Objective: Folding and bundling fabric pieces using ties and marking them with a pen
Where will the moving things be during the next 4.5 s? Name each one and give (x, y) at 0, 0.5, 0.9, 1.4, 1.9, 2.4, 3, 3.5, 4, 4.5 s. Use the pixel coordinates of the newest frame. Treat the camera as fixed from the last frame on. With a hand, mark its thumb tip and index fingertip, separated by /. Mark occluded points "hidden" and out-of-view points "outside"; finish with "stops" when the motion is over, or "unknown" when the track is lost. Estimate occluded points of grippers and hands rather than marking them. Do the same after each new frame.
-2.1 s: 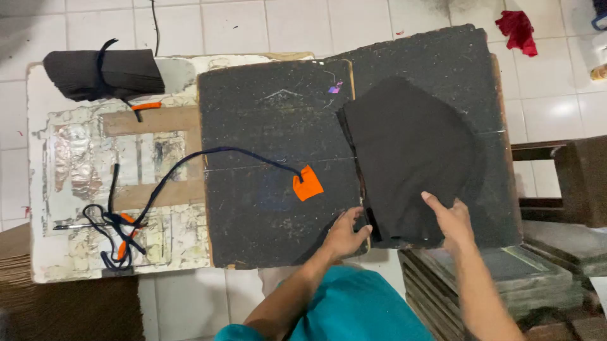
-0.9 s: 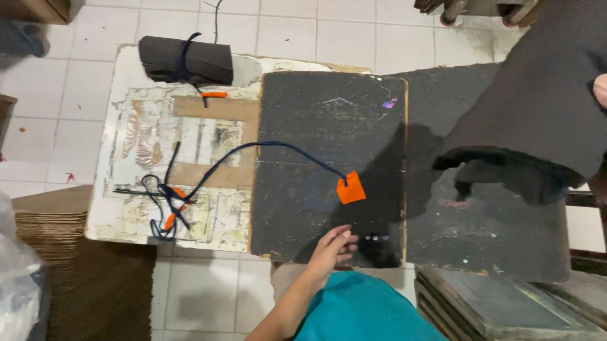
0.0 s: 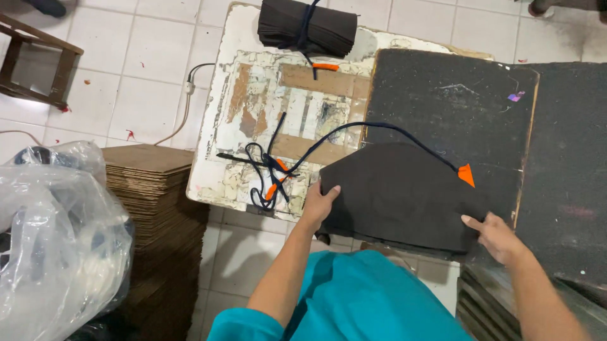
left hand: (337, 184)/(334, 178) (341, 232)/(342, 197) (337, 214)/(343, 201) (357, 208)/(360, 196) (334, 216)/(346, 204) (339, 211)/(347, 194) (337, 212)/(317, 199) (323, 207)/(308, 194) (347, 199)/(332, 195) (346, 204)/(335, 194)
right hand: (464, 216)/(471, 214) (462, 220)/(485, 210) (466, 234)/(483, 225) (458, 230)/(436, 234) (437, 236)/(434, 242) (457, 224)/(462, 228) (451, 237)/(456, 239) (448, 240)/(462, 239) (444, 221)/(473, 226) (435, 219)/(454, 215)

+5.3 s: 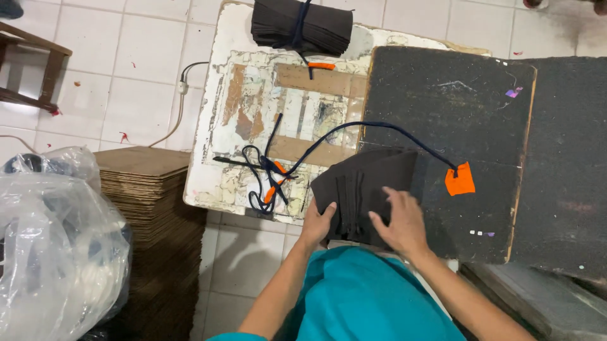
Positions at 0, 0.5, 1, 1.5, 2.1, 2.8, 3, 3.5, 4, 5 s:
stack of dark grey fabric pieces: (365, 194) (365, 187) (363, 187) (364, 196) (396, 179) (439, 181) (443, 168) (400, 154) (431, 167) (421, 179)
navy tie with orange tag: (360, 123) (360, 123) (360, 123) (360, 123) (360, 123) (360, 123) (360, 123) (336, 135) (355, 179) (320, 177)
left hand: (337, 200)/(327, 190) (338, 196)/(324, 188) (331, 187)/(324, 183) (350, 208)/(328, 190) (410, 212)/(406, 188) (421, 187)/(409, 167) (447, 195)/(414, 162) (404, 172)/(380, 155) (429, 183)/(404, 160) (375, 187)/(369, 170)
right hand: (372, 214)/(387, 187) (350, 208)/(356, 168) (340, 210)/(334, 173) (369, 200)/(389, 188) (407, 199)/(404, 187) (447, 188)/(443, 174) (436, 188)/(439, 171) (436, 168)/(442, 167) (481, 215)/(477, 211) (430, 195)/(412, 180)

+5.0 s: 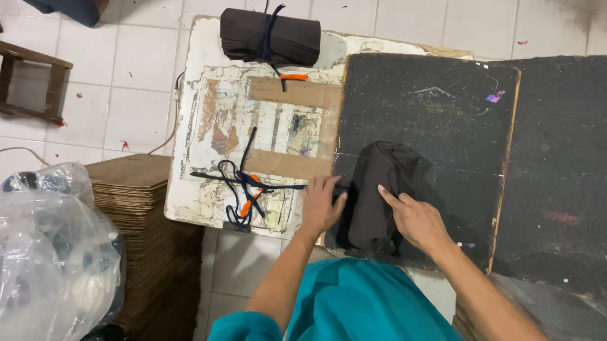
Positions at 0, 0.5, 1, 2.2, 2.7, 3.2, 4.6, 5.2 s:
navy tie with orange tag: (299, 187) (344, 186) (378, 199) (413, 208) (403, 203) (399, 208) (388, 206) (385, 205)
left hand: (347, 200)/(341, 182) (335, 181)/(323, 184) (400, 221)/(394, 225) (405, 214)/(415, 185) (447, 242)/(443, 229) (401, 212)/(403, 214) (386, 198)/(379, 199) (411, 222)/(411, 212)
right hand: (397, 210)/(381, 194) (412, 209)/(399, 193) (421, 210)/(406, 214) (438, 205)/(435, 220) (450, 208)/(447, 219) (447, 215)/(443, 226) (412, 213)/(414, 207) (420, 214)/(413, 213)

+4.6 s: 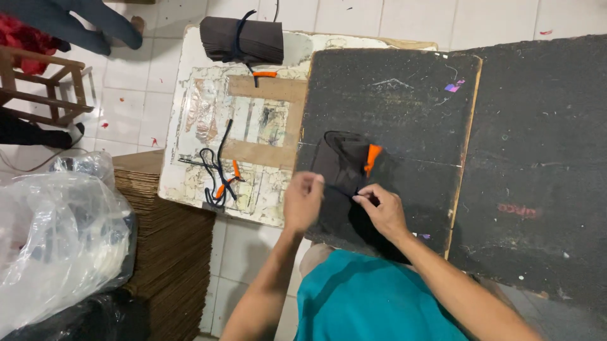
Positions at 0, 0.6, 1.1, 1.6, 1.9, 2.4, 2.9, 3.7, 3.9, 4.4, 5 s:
stack of dark grey fabric pieces: (341, 185) (341, 185) (341, 185) (341, 185) (341, 185) (341, 185) (338, 179) (329, 169) stops
navy tie with orange tag: (349, 194) (345, 193) (341, 192) (336, 190) (323, 184) (319, 181) (345, 178) (346, 185) (345, 183) (334, 175) (334, 177)
left hand: (324, 180)/(321, 182) (353, 206)/(357, 197) (343, 200)/(340, 216) (283, 179)/(288, 191) (275, 152)/(281, 168) (268, 134)/(273, 151) (329, 181)/(321, 153) (337, 188)/(338, 185) stops
right hand: (355, 197)/(359, 192) (361, 198)/(355, 197) (356, 198)/(356, 194) (377, 190)/(376, 194) (356, 178)/(353, 186) (349, 191)/(360, 195) (341, 190)/(347, 191) (346, 192)/(353, 194) (348, 193)/(357, 193) (336, 178)/(347, 184) (338, 192)/(338, 182)

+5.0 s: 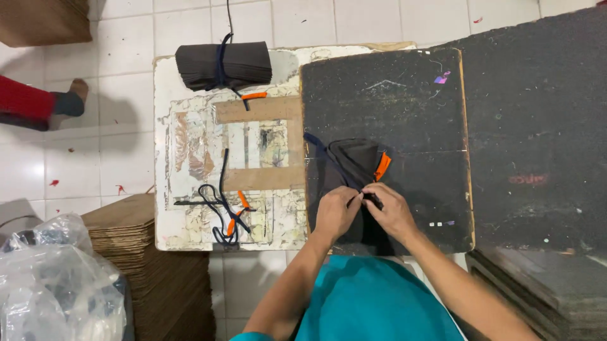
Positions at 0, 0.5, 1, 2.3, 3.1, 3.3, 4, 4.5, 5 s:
stack of dark grey fabric pieces: (353, 180) (353, 180) (353, 180) (347, 193) (218, 126) (207, 110) (207, 117) stops
navy tie with orange tag: (358, 188) (359, 190) (359, 194) (346, 193) (219, 125) (210, 106) (211, 116) stops
left hand: (363, 196)/(361, 198) (356, 205)/(354, 199) (361, 207)/(360, 203) (341, 202)/(325, 193) (229, 142)/(222, 147) (219, 127)/(219, 133) (251, 308)/(250, 297) outside outside
right hand: (365, 201)/(362, 192) (369, 199)/(365, 199) (367, 204)/(366, 207) (367, 197)/(368, 176) (319, 202)/(324, 189) (339, 217)/(346, 213) (331, 221)/(335, 208) (244, 267)/(236, 254) outside

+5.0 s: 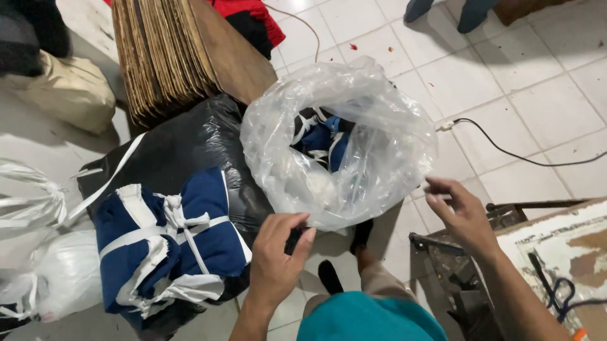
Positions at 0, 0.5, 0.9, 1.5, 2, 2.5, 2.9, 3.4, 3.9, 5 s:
clear plastic bag: (339, 144) (346, 161) (368, 135) (357, 155) (355, 147) (357, 156) (356, 165) (333, 120) (325, 128) (325, 128)
blue fabric bundle with dark tie: hidden (324, 1) (324, 1) (324, 1) (324, 1) (323, 77) (322, 64) (374, 78) outside outside
left hand: (316, 231)/(312, 215) (345, 167)/(335, 149) (320, 96)/(307, 92) (308, 100)/(289, 99) (304, 80)/(294, 86) (311, 104)/(293, 98) (328, 121)/(312, 104) (301, 133)/(307, 123) (355, 245)/(347, 216) outside
right hand: (425, 197)/(423, 178) (352, 145)/(358, 143) (367, 88)/(373, 84) (332, 121)/(349, 122) (299, 141)/(298, 132) (335, 129)/(336, 126) (337, 133)/(343, 136) (392, 124)/(408, 139) outside outside

